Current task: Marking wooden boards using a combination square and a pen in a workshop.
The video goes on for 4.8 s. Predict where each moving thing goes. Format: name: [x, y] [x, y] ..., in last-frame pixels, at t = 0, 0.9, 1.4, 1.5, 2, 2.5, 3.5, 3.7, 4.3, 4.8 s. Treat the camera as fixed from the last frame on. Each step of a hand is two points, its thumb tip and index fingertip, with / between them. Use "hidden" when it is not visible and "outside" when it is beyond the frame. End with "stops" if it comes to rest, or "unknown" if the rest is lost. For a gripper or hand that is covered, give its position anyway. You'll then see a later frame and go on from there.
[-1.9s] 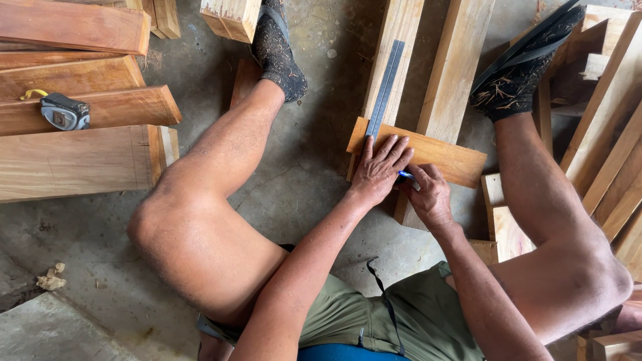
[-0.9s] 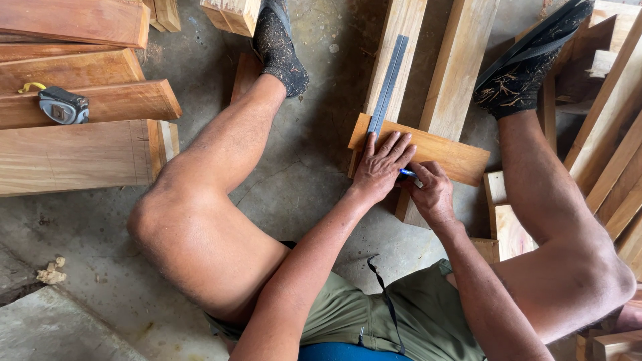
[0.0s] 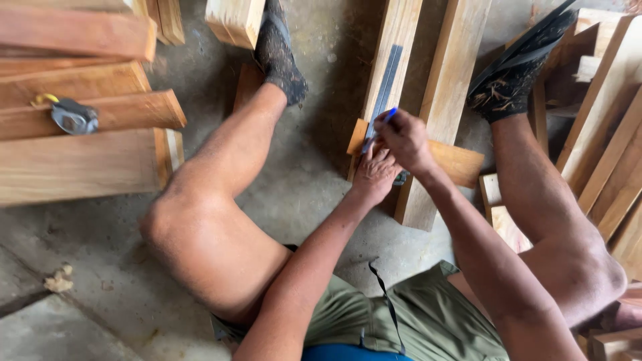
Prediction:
short orange-brown wooden board: [429, 157] [415, 160] [415, 156] [418, 154] [414, 155] [418, 153] [405, 149] [424, 155] stops
metal combination square: [382, 98] [377, 99] [381, 106] [378, 103] [378, 103] [377, 99] [374, 99] [374, 99] [383, 78] [391, 111]
blue ballpoint pen: [386, 119] [358, 124] [352, 168] [386, 143] [397, 175] [399, 174] [419, 136] [377, 124] [368, 93] [458, 187]
left hand: [398, 170]/[407, 156] [385, 173]/[401, 157] [398, 172]/[407, 150] [394, 171]/[402, 149] [387, 165]/[399, 145] [384, 164]/[398, 143] [387, 181]/[397, 142] [387, 184]/[394, 147] [389, 183]/[401, 143] [430, 174]/[424, 145]
right hand: [379, 126]/[379, 125] [357, 125]/[356, 120] [359, 168]/[358, 160] [380, 155]/[381, 147] [403, 185]/[399, 166] [391, 184]/[397, 163] [408, 137]/[405, 133] [375, 119]/[371, 120] [364, 94]/[367, 92] [443, 171]/[434, 172]

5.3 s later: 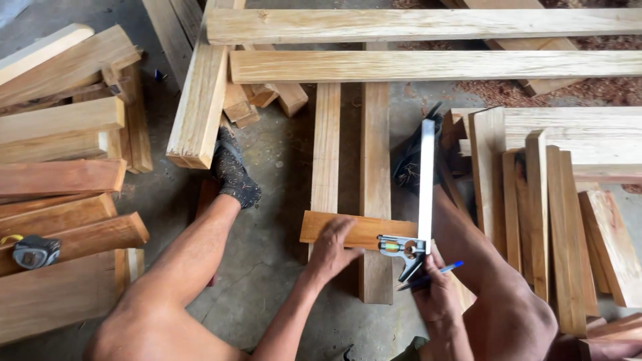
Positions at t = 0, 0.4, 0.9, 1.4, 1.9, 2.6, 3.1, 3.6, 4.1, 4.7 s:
short orange-brown wooden board: [361, 232] [356, 229] [317, 226] [325, 231] [319, 236] [313, 237] stops
metal combination square: [425, 196] [455, 195] [414, 205] [362, 207] [354, 206] stops
blue ballpoint pen: [432, 275] [455, 279] [431, 280] [395, 266] [389, 257] [378, 264] [377, 262] [376, 260] [387, 250] [381, 250]
left hand: [368, 255]/[361, 221] [368, 251]/[366, 206] [319, 222]/[321, 220] [343, 238]/[334, 233] [357, 253]/[356, 225] [349, 251]/[354, 231] [348, 249]/[353, 234] [347, 248]/[353, 233] [345, 250]/[357, 239] [344, 249]/[359, 238]
right hand: [428, 256]/[419, 242] [446, 262]/[443, 244] [424, 262]/[418, 251] [379, 259]/[372, 249] [373, 252]/[369, 243] [363, 258]/[359, 250] [362, 256]/[358, 249] [364, 255]/[358, 249] [376, 242]/[378, 240] [375, 246]/[374, 239]

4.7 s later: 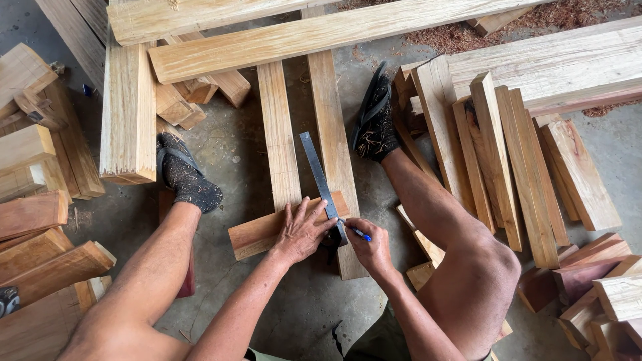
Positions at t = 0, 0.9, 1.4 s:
blue ballpoint pen: [357, 232] [351, 210] [352, 201]
right hand: [350, 228]/[349, 222] [340, 207]/[341, 200] [341, 200]/[341, 195]

